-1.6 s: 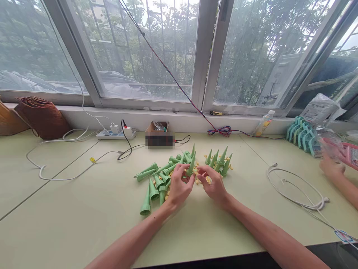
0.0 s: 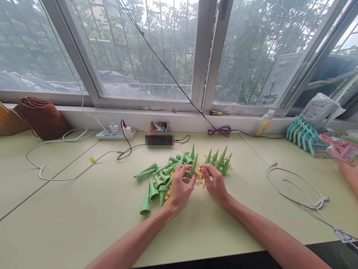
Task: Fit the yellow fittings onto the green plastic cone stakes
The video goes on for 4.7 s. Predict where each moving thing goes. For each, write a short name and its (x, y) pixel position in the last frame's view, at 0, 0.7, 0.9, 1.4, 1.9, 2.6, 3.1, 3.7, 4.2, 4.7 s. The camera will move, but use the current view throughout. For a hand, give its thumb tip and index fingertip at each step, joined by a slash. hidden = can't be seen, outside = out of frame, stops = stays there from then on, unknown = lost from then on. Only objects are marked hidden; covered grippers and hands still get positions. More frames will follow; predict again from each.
green plastic cone stake: (194, 166) (202, 176) (203, 176) (202, 178) (200, 181) (202, 185) (203, 187) (203, 186) (204, 189) (204, 194)
small yellow fitting: (202, 174) (207, 182) (207, 182) (207, 183) (205, 184) (208, 184) stops
left hand: (196, 174)/(196, 169) (204, 183)/(203, 179) (205, 184)/(204, 179) (198, 171)/(199, 178) (201, 171)/(203, 179) (205, 178)/(209, 182) (206, 179)/(206, 187) (206, 183)/(204, 192) (207, 183)/(206, 191) (208, 186)/(202, 186)
right hand: (203, 169)/(199, 170) (212, 167)/(202, 172) (212, 167)/(202, 168) (209, 169)/(202, 168) (206, 173)/(198, 171) (214, 171)/(203, 171) (217, 173)/(203, 176) (213, 188)/(201, 178) (212, 182)/(201, 177) (211, 176)/(200, 174)

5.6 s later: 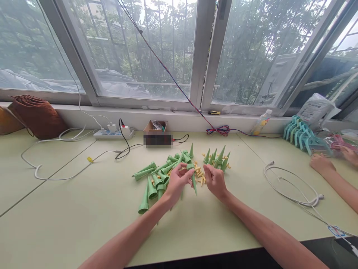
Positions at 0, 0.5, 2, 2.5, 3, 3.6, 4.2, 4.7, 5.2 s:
right hand: (205, 166)/(209, 179) (202, 167)/(210, 178) (197, 171)/(200, 173) (200, 171)/(195, 169) (200, 172)/(196, 172) (200, 172)/(198, 177) (196, 173)/(199, 178) (196, 172)/(198, 177) (195, 174)/(200, 179)

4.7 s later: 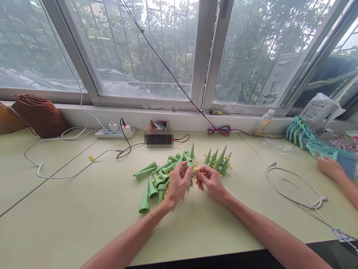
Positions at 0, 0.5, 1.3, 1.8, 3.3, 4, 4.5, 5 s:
green plastic cone stake: (190, 177) (190, 177) (193, 170) (193, 172) (195, 171) (196, 167) (198, 165) (201, 167)
left hand: (193, 166)/(191, 164) (195, 167)/(192, 165) (193, 172)/(194, 165) (188, 163)/(186, 169) (195, 168)/(195, 177) (195, 168)/(196, 168) (196, 170)/(200, 167) (196, 171)/(200, 168)
right hand: (197, 172)/(199, 177) (196, 174)/(200, 179) (197, 176)/(202, 183) (197, 172)/(199, 177) (199, 175)/(203, 183) (199, 173)/(202, 180) (199, 175)/(202, 182) (197, 179)/(200, 185)

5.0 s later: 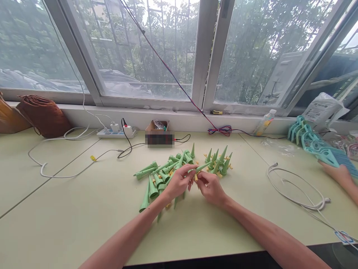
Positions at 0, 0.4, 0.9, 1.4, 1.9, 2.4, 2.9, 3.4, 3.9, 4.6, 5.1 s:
green plastic cone stake: (201, 167) (201, 166) (196, 166) (194, 168) (192, 169) (192, 170) (191, 172) stops
small yellow fitting: (196, 177) (198, 175) (200, 172) (199, 172) (198, 176) (198, 175) (199, 174) (200, 172) (201, 173) (201, 171) (200, 171)
left hand: (197, 171)/(201, 168) (197, 170)/(199, 165) (189, 161)/(194, 166) (191, 162)/(194, 167) (192, 164)/(195, 171) (193, 165)/(197, 170) (194, 168)/(195, 171) (194, 165)/(191, 170) (196, 168)/(192, 175) stops
right hand: (198, 180)/(201, 185) (198, 178)/(203, 183) (203, 172)/(202, 180) (201, 175)/(201, 182) (201, 176)/(202, 184) (198, 176)/(201, 184) (197, 175)/(200, 182) (200, 173)/(201, 181) (200, 175)/(202, 182) (198, 173)/(200, 180) (198, 172)/(202, 180)

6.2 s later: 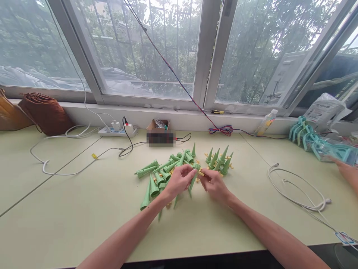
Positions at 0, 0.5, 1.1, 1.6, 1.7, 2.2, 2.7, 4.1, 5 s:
left hand: (198, 170)/(194, 177) (198, 172)/(192, 178) (199, 170)/(193, 177) (198, 170)/(194, 177) (198, 170)/(194, 177) (197, 167)/(193, 178) (199, 169)/(194, 181) (199, 168)/(197, 180) (200, 171)/(196, 166)
right hand: (198, 175)/(206, 183) (199, 175)/(203, 181) (197, 176)/(205, 183) (197, 175)/(200, 182) (197, 174)/(200, 182) (199, 174)/(201, 179) (200, 174)/(202, 172) (201, 173)/(198, 173) (200, 171)/(200, 165)

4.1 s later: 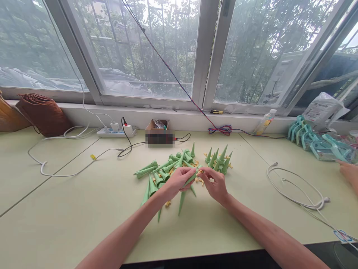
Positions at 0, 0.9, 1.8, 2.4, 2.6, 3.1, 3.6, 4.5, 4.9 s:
green plastic cone stake: (191, 178) (196, 169) (199, 164) (191, 166) (187, 171) (187, 170) (187, 171) (189, 173) (191, 175)
small yellow fitting: (201, 171) (201, 167) (206, 166) (198, 168) (192, 165) (191, 165) (192, 165) (194, 166) (196, 168)
left hand: (199, 168)/(196, 180) (199, 171)/(196, 166) (195, 172)/(197, 173) (197, 168)/(194, 162) (191, 162)/(188, 158) (190, 161)/(187, 159) (190, 160)/(187, 160) (193, 163)/(190, 162) (195, 164)/(191, 163)
right hand: (200, 173)/(198, 173) (199, 171)/(199, 166) (201, 167)/(202, 166) (196, 173)/(198, 167) (195, 175)/(197, 168) (196, 180)/(195, 180) (197, 174)/(196, 176) (203, 172)/(199, 170) (203, 170)/(200, 169)

